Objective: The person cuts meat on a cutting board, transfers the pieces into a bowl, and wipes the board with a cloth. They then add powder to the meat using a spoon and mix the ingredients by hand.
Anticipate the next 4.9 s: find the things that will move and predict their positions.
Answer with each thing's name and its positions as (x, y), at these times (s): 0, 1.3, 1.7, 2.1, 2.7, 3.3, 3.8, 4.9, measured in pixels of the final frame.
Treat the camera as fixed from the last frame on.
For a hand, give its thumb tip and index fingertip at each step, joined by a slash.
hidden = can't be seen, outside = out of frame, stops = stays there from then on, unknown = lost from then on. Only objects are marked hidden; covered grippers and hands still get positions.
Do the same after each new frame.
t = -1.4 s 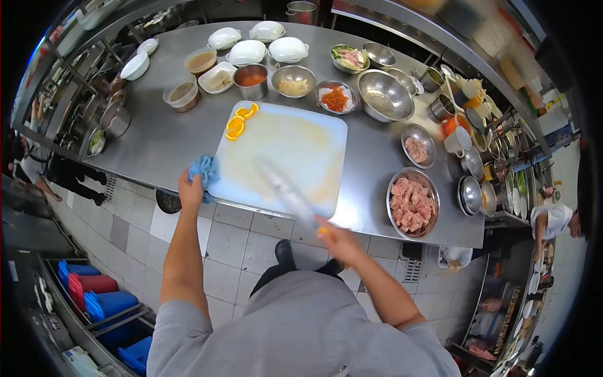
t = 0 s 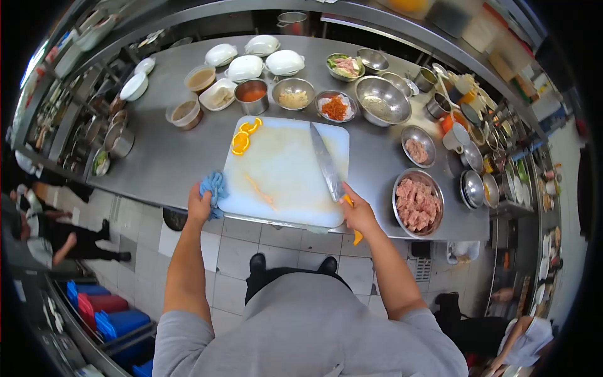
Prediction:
chef's knife with orange handle: (334, 181) (299, 265) (298, 270) (306, 262) (252, 229) (327, 219) (324, 203) (269, 228)
blue cleaning cloth: (214, 191) (193, 181) stops
left hand: (208, 190)/(207, 181) (185, 172)/(183, 165) (184, 172)/(182, 165) (183, 173)/(183, 166) (185, 171)/(183, 163) (184, 172)/(182, 165) (185, 171)/(183, 164) (239, 218)/(220, 198)
right hand: (335, 203)/(338, 188) (272, 286)/(291, 273) (278, 294)/(299, 285) (289, 284)/(309, 275) (251, 260)/(263, 239) (310, 239)/(326, 222) (315, 226)/(328, 211) (278, 262)/(285, 239)

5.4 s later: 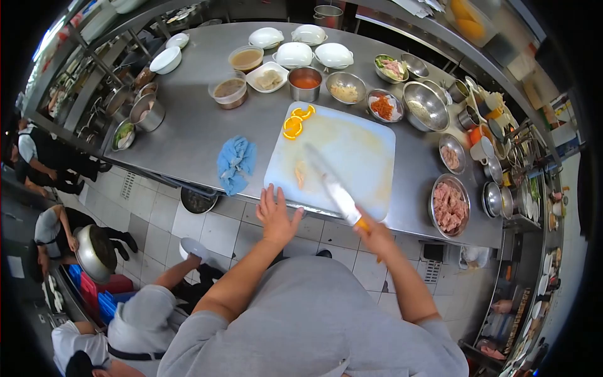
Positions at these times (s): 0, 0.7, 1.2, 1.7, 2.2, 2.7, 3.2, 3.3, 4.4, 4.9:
chef's knife with orange handle: (344, 201) (353, 190) (368, 199) (313, 216) (305, 224) (331, 233) (405, 297) (415, 304) (473, 301) (476, 269)
blue cleaning cloth: (236, 163) (236, 163) (236, 163) (236, 163) (236, 163) (239, 159) (371, 197) (388, 207) (489, 231) (491, 232)
small meat scrap: (300, 174) (300, 174) (300, 174) (292, 176) (281, 177) (324, 180) (443, 276) (453, 287) (504, 282) hidden
right hand: (355, 227)/(357, 204) (380, 205)/(369, 187) (371, 225)/(378, 208) (321, 247)/(327, 224) (311, 247)/(316, 227) (327, 264)/(340, 242) (389, 324)/(404, 308) (396, 329)/(411, 315) (467, 311)/(467, 307) (470, 283)/(474, 274)

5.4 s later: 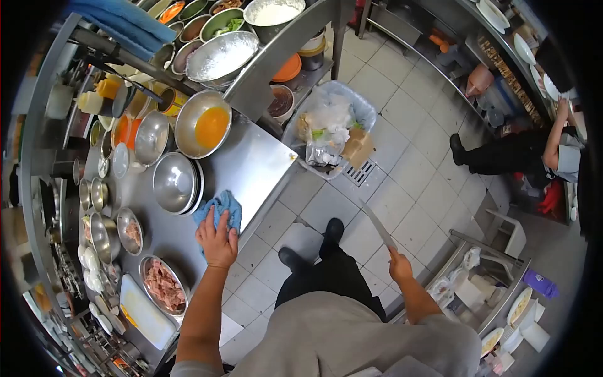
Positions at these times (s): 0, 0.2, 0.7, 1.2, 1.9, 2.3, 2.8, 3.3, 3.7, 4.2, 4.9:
chef's knife with orange handle: (385, 236) (355, 197) (366, 225) (348, 222) (210, 370) (206, 353) (155, 314) (141, 311) (149, 318) (143, 309) (139, 308)
blue cleaning cloth: (220, 211) (220, 211) (218, 215) (251, 288) (217, 357) (188, 364) (147, 337) (125, 296) (159, 329) (143, 355) (143, 330)
left hand: (233, 227)/(226, 210) (233, 228)/(225, 210) (223, 233)/(203, 214) (240, 300)/(236, 291) (210, 372)/(206, 370) (182, 374)/(179, 376) (142, 343)/(139, 343) (122, 314)/(117, 309) (159, 349)/(153, 344) (141, 367)/(136, 365) (155, 361)/(152, 358)
right hand: (392, 258)/(390, 244) (365, 220)/(368, 213) (370, 234)/(373, 243) (353, 261)/(359, 242) outside (223, 366)/(223, 368) (175, 337)/(172, 340) (162, 338)/(159, 339) (163, 340)/(161, 340) (155, 329)/(150, 327) (133, 346)/(124, 338)

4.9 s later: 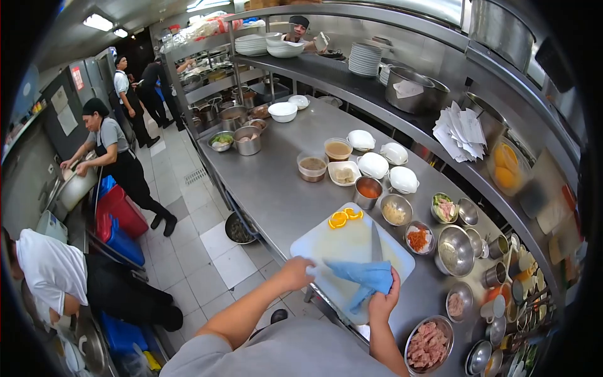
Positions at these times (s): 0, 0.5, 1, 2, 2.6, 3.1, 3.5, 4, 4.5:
left hand: (312, 274)/(312, 265) (309, 128)/(310, 120) (307, 52)/(318, 40) unknown
right hand: (378, 281)/(390, 265) (359, 308)/(364, 294) (370, 304)/(384, 300) unknown

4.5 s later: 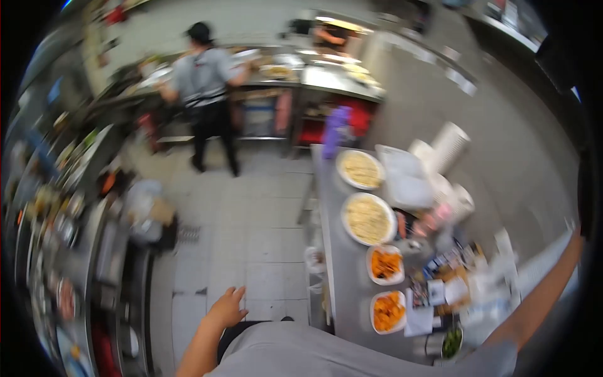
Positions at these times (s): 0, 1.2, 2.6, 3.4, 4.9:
blue cleaning cloth: (77, 368) (77, 368) hidden hidden (63, 323)
left hand: (246, 311)/(242, 286) (96, 369)/(87, 361) unknown

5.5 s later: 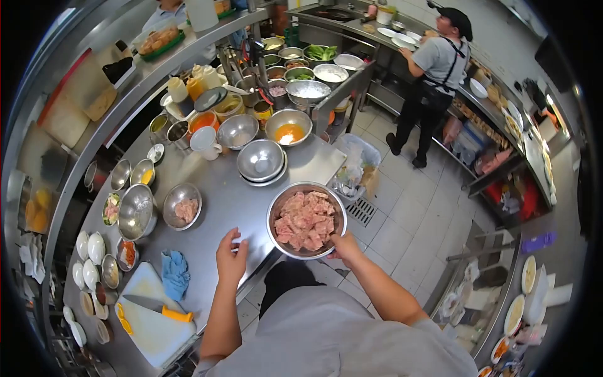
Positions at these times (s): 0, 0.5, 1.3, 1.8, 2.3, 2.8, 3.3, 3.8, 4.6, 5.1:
large steel bowl of meat chunks: (306, 221) (297, 187) (278, 172) stops
stack of empty steel bowls: (261, 162) (247, 166) (218, 177) stops
left hand: (245, 239)/(236, 226) (234, 173)/(221, 170) (313, 179)/(299, 177) (274, 167)/(264, 161) (298, 152)/(293, 154) (287, 158)/(285, 163) (360, 64)/(356, 58) (363, 58)/(360, 58) (360, 55)/(362, 53) (346, 57)/(345, 62)
right hand: (328, 236)/(324, 232) (322, 183)/(321, 184) (341, 67)/(339, 67) (342, 72)/(343, 75) (341, 72)/(337, 71) (359, 54)/(357, 53) (362, 51)/(366, 42) (361, 47)/(357, 44) (357, 57)/(360, 48) (362, 56)/(360, 49)

